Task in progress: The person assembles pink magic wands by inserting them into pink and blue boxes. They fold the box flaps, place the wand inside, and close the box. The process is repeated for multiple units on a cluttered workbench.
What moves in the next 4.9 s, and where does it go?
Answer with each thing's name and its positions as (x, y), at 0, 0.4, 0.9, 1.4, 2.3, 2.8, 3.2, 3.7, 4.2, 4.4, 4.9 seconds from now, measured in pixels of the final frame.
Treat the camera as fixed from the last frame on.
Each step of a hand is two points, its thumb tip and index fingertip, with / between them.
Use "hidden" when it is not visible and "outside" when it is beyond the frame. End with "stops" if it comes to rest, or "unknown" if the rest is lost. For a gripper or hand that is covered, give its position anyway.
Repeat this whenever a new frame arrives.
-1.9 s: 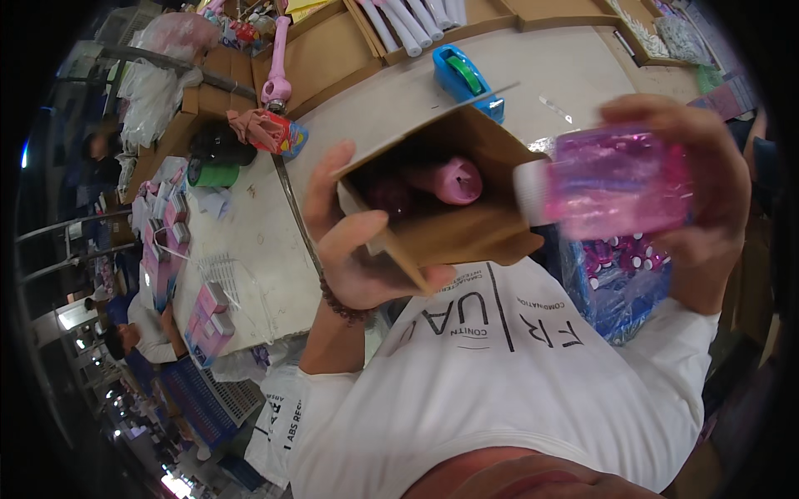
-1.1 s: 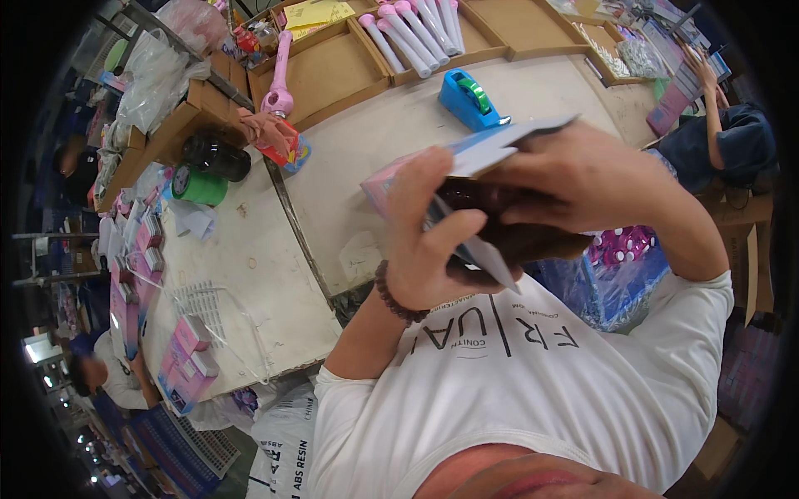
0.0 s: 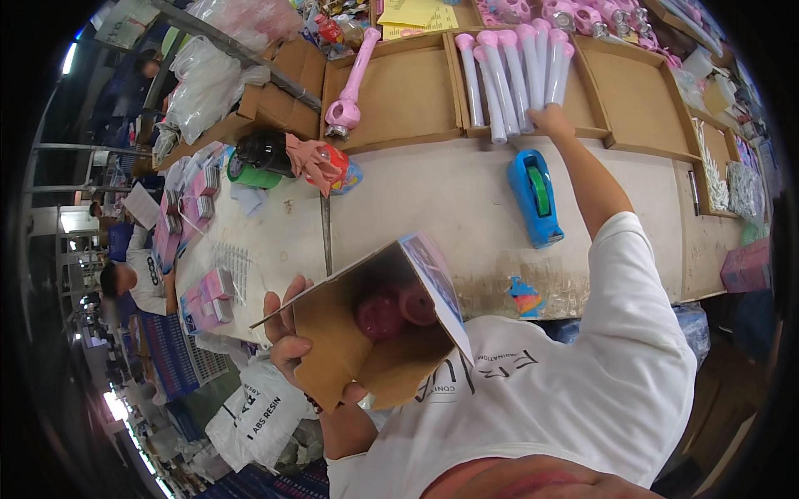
assembled pink and blue box: (375, 322) (353, 313) (332, 360) (331, 384) (333, 350) (323, 300) (396, 232) (625, 230) (700, 156) (681, 155) (694, 154)
pink liquid bottle: (378, 314) (368, 318) (335, 352) (331, 362) (333, 341) (335, 329) hidden hidden hidden hidden hidden
white wand tube with pink cap: (554, 72) (544, 93) (523, 168) (434, 373) (368, 311) (343, 285) (392, 249) hidden hidden hidden hidden
left hand: (364, 393)/(301, 338) (351, 380)/(289, 313) (357, 391)/(302, 346) (358, 401)/(305, 361) (372, 378)/(310, 339) (355, 342)/(292, 293) (429, 303)/(339, 272) (415, 262)/(377, 219) (428, 274)/(410, 246) (424, 282)/(405, 260) (317, 306)/(306, 297)
right hand: (525, 108)/(539, 112) (546, 122)/(524, 104) unknown

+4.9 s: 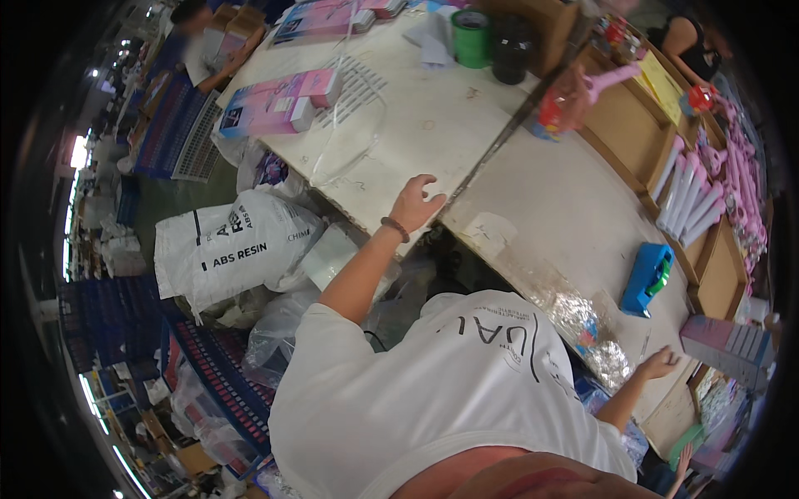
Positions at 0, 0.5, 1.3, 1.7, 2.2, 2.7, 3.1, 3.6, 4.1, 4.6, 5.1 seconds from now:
stack of flat pink and blue boxes: (277, 105) (277, 105) (280, 102) (279, 99) (282, 120) (396, 201) (413, 201) (418, 197) (426, 204) (372, 172) (356, 163)
left hand: (441, 198)/(432, 181) (294, 141)/(300, 150) (287, 115)/(297, 130) (282, 113)/(290, 116) (267, 151)/(280, 143) (429, 234)/(437, 228) (499, 245)/(505, 251) (409, 174)/(394, 160) (406, 186)/(397, 189) (378, 185)/(368, 139) (345, 150)/(343, 119)
right hand: (670, 345)/(678, 355) (515, 238)/(513, 226) (425, 179)/(424, 160) (425, 180)/(423, 163) (422, 174)/(421, 162) (495, 238)/(483, 243) (517, 246)/(499, 253) (460, 236)/(454, 242) (457, 225)/(456, 228) (380, 178)/(397, 158) (359, 196)/(358, 194)

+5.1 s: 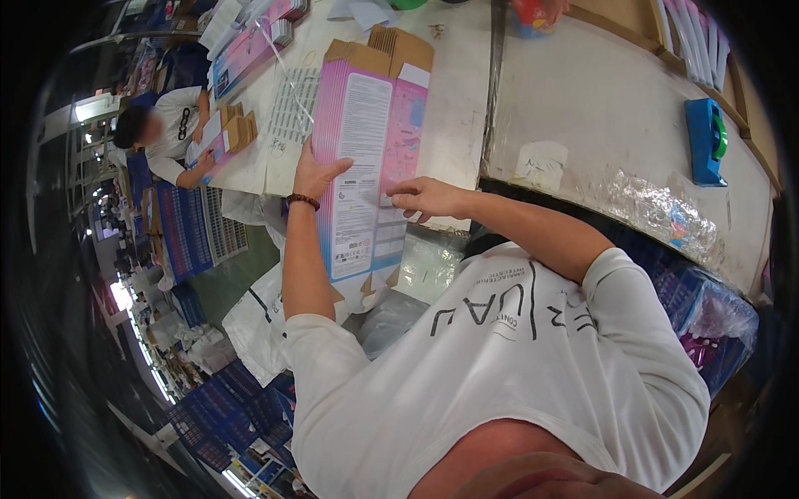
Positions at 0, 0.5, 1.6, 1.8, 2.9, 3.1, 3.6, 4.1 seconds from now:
stack of flat pink and blue boxes: (368, 168) (364, 165) (438, 171) (445, 169) (387, 165) (419, 165) (456, 165) (446, 167)
left hand: (349, 162)/(326, 133) (341, 158)/(318, 137) (412, 155)/(386, 137) (416, 153)/(390, 132) (365, 133)/(379, 139) (404, 141)/(401, 133) (478, 185)/(454, 143) (471, 182)/(447, 141)
right hand: (391, 200)/(389, 195) (398, 197)/(395, 194) (472, 148)/(468, 154) (484, 153)/(474, 161) (401, 124)/(394, 146) (443, 140)/(421, 153) (489, 184)/(498, 173) (482, 167)/(478, 164)

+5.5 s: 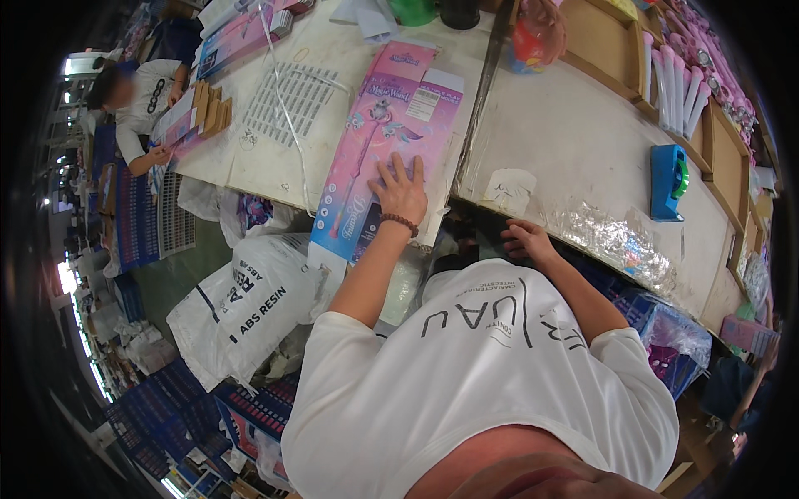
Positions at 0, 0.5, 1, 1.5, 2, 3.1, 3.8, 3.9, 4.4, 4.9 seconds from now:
flat pink and blue box: hidden hidden hidden hidden hidden hidden hidden hidden (386, 156) (366, 141)
left hand: (418, 191)/(413, 157) (417, 192)/(414, 157) (415, 139)/(410, 120) (410, 144)/(409, 126) (410, 147)/(411, 129) (416, 142)/(417, 124) (414, 143)/(405, 120) (413, 144)/(394, 116) (420, 218)/(391, 175) (353, 221)/(353, 179)
right hand: (512, 226)/(507, 223) (545, 207)/(551, 195) (586, 160)/(602, 150) (582, 168)/(598, 157) stops

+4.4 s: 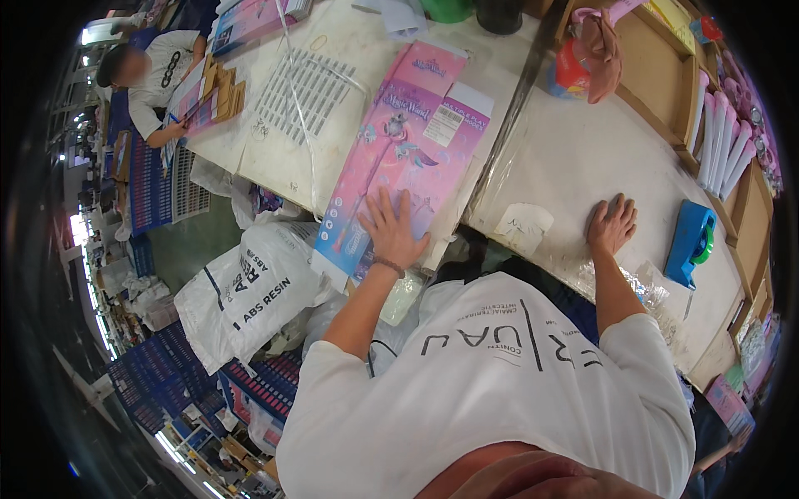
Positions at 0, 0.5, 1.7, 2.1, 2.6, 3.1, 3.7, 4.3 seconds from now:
flat pink and blue box: (399, 168) (376, 161) (394, 238) (390, 253) stops
left hand: (427, 237)/(403, 191) (355, 244)/(359, 203) (365, 300)/(385, 282) (355, 310)/(377, 293) (358, 308)/(377, 292) (369, 305)/(388, 290) (371, 306)/(390, 291) (365, 306)/(386, 289)
right hand: (603, 204)/(623, 195) (602, 202)/(621, 194) (607, 196)/(625, 187) (472, 259)/(465, 236) (438, 302)/(425, 287) (471, 161)/(478, 140) (456, 157)/(448, 133) (471, 260)/(446, 245)

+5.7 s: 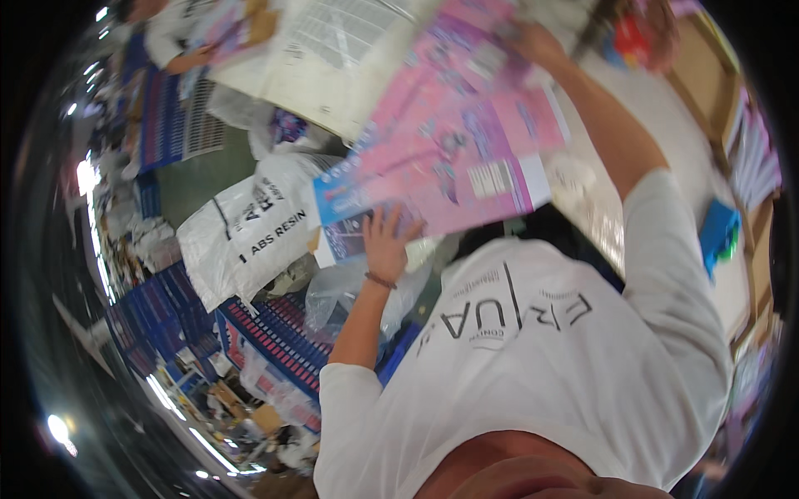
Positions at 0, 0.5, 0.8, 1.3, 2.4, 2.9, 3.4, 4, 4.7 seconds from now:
stack of flat pink and blue boxes: (437, 69) (437, 69) (437, 69) (437, 69) (437, 69) (443, 104) (442, 123) (433, 117) (430, 113)
flat pink and blue box: (434, 172) (435, 170) (439, 184) (444, 208) (461, 156) (515, 177) (591, 201) (593, 192) (593, 192)
flat pink and blue box: (437, 69) (434, 86) (439, 81) (475, 120) (445, 93) (442, 119) (435, 122) (401, 117) (396, 113)
left hand: (400, 239)/(421, 222) (397, 236)/(420, 221) (392, 246)/(415, 229) (377, 273)/(396, 250) (440, 229)/(453, 204) (422, 118)/(390, 81) (396, 97)/(380, 86) (371, 93)/(366, 97) (370, 87)/(366, 94)
right hand: (501, 41)/(509, 23) (511, 41)/(515, 20) (520, 49)/(525, 29) (565, 134)/(559, 131) (510, 197)/(496, 181) (556, 221)/(547, 217) (630, 219)/(623, 232) (473, 139)/(475, 109) (473, 123)/(476, 96)

